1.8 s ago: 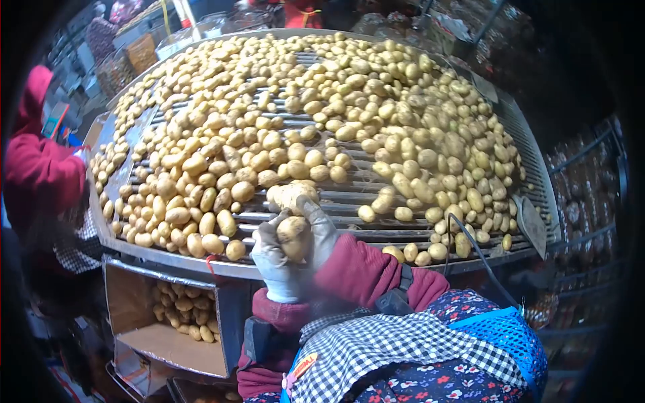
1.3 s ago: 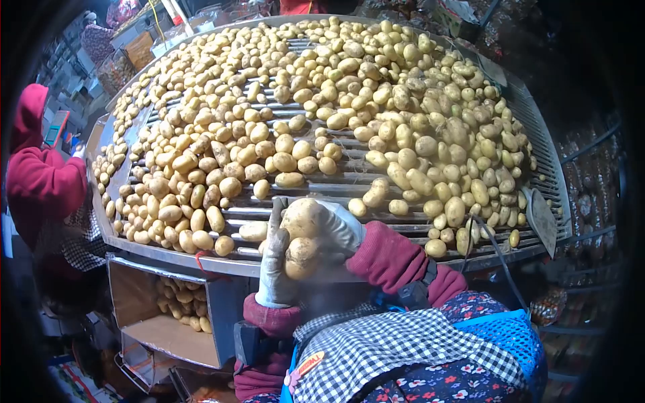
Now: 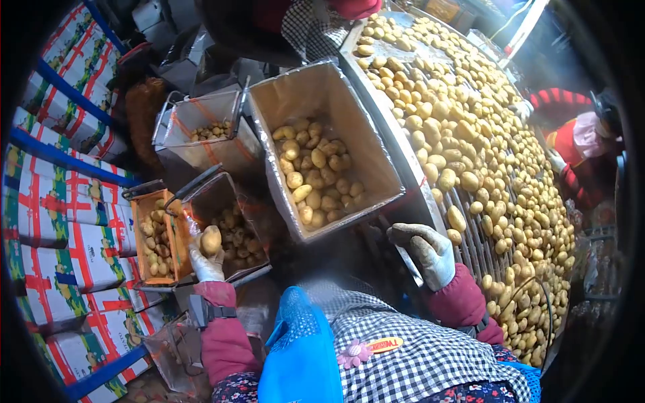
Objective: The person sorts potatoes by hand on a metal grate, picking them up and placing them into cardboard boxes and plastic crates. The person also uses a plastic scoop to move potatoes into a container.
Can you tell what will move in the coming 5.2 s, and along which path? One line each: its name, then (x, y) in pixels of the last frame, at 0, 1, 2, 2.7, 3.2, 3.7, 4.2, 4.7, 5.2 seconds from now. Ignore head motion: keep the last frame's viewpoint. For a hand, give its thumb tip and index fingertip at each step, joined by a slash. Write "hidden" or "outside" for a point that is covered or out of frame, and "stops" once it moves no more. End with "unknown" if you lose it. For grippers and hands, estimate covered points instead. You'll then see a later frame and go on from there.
large round potato: hidden hidden hidden (483, 305) (493, 293) (504, 278) (489, 262) (404, 207) (148, 275)
long yellow potato: hidden hidden hidden (506, 371) (513, 349) (510, 308) (506, 271) (460, 210) (330, 199)
oval yellow potato: hidden hidden hidden (499, 360) (504, 344) (500, 315) (497, 288) (452, 237) (324, 244)
left hand: (187, 242)/(196, 237) (462, 219)/(470, 203) (471, 223)/(480, 211) (476, 285)/(500, 281) (475, 314)/(496, 308) (505, 292)/(515, 259) (490, 280)/(501, 238) (424, 216)/(388, 177) (128, 273)/(141, 268)
right hand: (416, 240)/(400, 230) (474, 308)/(491, 298) (492, 274)/(495, 262) (506, 376)/(511, 353) (513, 356)/(514, 332) (514, 314)/(506, 295) (510, 281)/(495, 261) (474, 226)/(437, 214) (343, 215)/(309, 216)

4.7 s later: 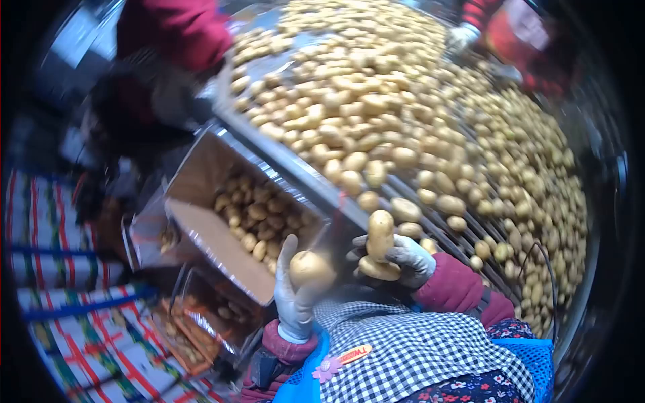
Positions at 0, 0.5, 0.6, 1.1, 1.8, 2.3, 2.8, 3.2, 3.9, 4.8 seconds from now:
large round potato: (311, 271) (189, 372) (178, 370) (167, 360) hidden hidden hidden hidden hidden hidden
long yellow potato: (380, 234) (241, 308) (248, 298) (254, 289) (242, 295) (242, 236) hidden hidden hidden hidden
oval yellow potato: (379, 268) (256, 337) (263, 328) (265, 319) (260, 318) (265, 256) hidden hidden hidden hidden
left hand: (320, 287)/(291, 241) (176, 379)/(182, 368) (168, 373)/(172, 368) (167, 357)/(156, 361) (204, 373)/(187, 373) (228, 241)/(222, 227) (210, 247)/(200, 226) (355, 204)/(351, 175) (375, 190)/(377, 168) (376, 191)/(378, 167)
right hand: (395, 253)/(361, 243) (244, 329)/(244, 311) (253, 315)/(250, 302) (254, 307)/(259, 291) (247, 312)/(244, 301) (262, 241)/(258, 245) (425, 231)/(406, 219) (502, 261)/(519, 253) (438, 231)/(441, 206) (442, 196)/(442, 178)

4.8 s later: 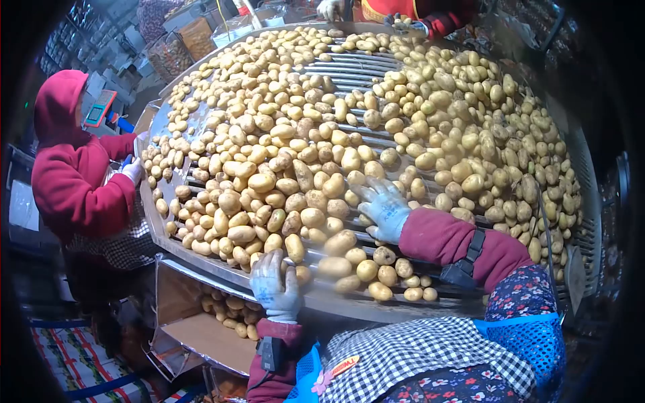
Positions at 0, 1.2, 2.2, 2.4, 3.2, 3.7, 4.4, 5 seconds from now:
greenish potato: hidden (384, 274) (387, 282) (395, 280) (423, 240) (427, 243) (432, 247) (441, 230)
dark-spotted yellow potato: hidden hidden hidden hidden (417, 220) (419, 223) (423, 228) (429, 211)
left hand: (291, 269)/(279, 250) (271, 243)/(262, 222) (338, 255)/(335, 223) (374, 283)/(380, 245) (377, 275)/(382, 259) (318, 203)/(319, 196) (268, 123)/(266, 113) (363, 288)/(375, 275)
right hand: (372, 230)/(363, 210) (393, 251)/(369, 272) (393, 263)/(353, 242) (392, 248)/(360, 238) (428, 213)/(417, 203) (335, 164)/(326, 161) (440, 213)/(411, 208) (460, 204)/(430, 196)

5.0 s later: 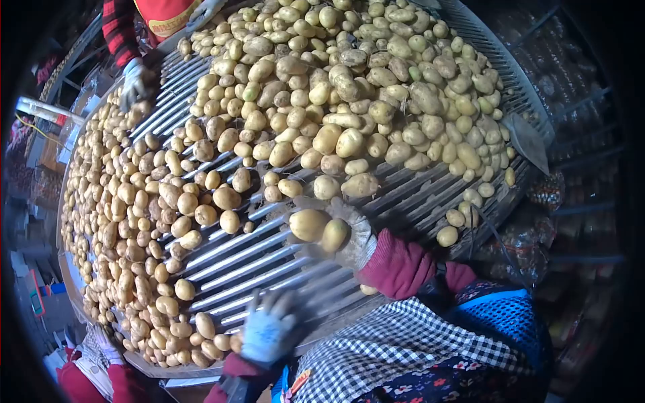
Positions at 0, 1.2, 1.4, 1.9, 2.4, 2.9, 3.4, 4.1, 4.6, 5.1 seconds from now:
greenish potato: (335, 235) outside outside hidden hidden hidden hidden hidden hidden hidden
handful of small potatoes: hidden hidden hidden hidden hidden hidden (232, 295) (250, 281) (251, 275) (247, 264)
left hand: (304, 324)/(305, 307) outside/(276, 401) outside outside (218, 359)/(196, 352) (205, 319)/(200, 305) (198, 317)/(191, 310) (201, 328)/(184, 319) (189, 316)/(177, 318) (182, 318)/(174, 315)
right hand: (339, 194)/(301, 203) outside/(257, 389) outside/(256, 387) (269, 373)/(258, 369) (337, 296)/(312, 291) (251, 327)/(228, 315) (226, 296)/(222, 290) (237, 259)/(222, 274) (241, 250)/(224, 267) (229, 245)/(218, 255)

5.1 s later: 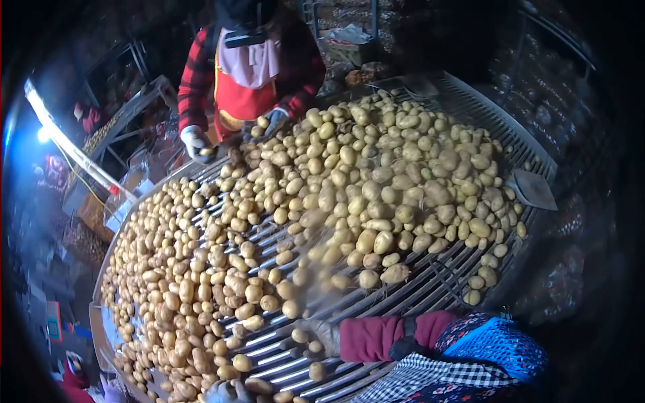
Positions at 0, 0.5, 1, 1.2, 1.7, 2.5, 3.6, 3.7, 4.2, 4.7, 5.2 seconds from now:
handful of small potatoes: (306, 340) (289, 322) (285, 311) (282, 313) (281, 313) (282, 318) (283, 333) (282, 327) stops
left hand: (238, 384)/(230, 381) (254, 338)/(228, 321) (245, 333)/(224, 308) (212, 332)/(193, 315) (178, 350)/(163, 332) (218, 330)/(214, 311) (241, 325)/(232, 308) (224, 312)/(211, 294) (174, 276)/(173, 258) (204, 300)/(202, 297) (203, 285)/(196, 261)
right hand: (293, 324)/(280, 333) (278, 304)/(263, 315) (281, 288)/(261, 302) (276, 289)/(259, 304) (276, 291)/(258, 308) (274, 297)/(259, 312) (274, 316)/(260, 329) (272, 312)/(257, 327) (282, 315)/(260, 326) (275, 314)/(257, 324) (274, 308)/(258, 321)

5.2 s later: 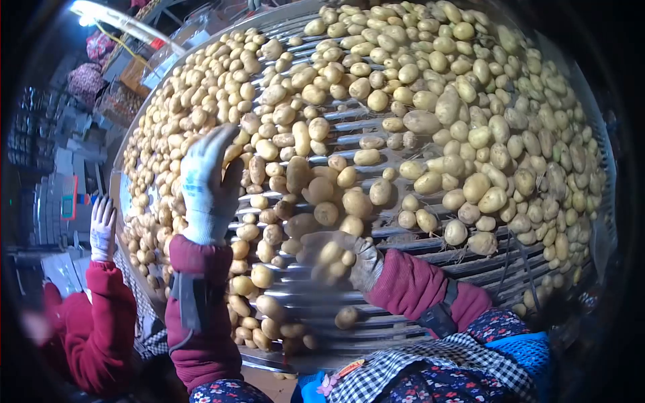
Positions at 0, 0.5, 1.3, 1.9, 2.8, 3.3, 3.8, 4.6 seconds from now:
left hand: (240, 170)/(239, 132) (199, 173)/(198, 148) (259, 190)/(243, 173) (326, 266)/(317, 231) (275, 201)/(265, 185) (307, 200)/(294, 163) (253, 187)/(250, 163) (250, 154)/(252, 143)
right hand: (335, 232)/(304, 240) (335, 232)/(304, 242) (332, 238)/(304, 237) (337, 225)/(311, 233) (346, 215)/(315, 223) (344, 217)/(312, 230) (348, 226)/(314, 231) (349, 228)/(313, 230)

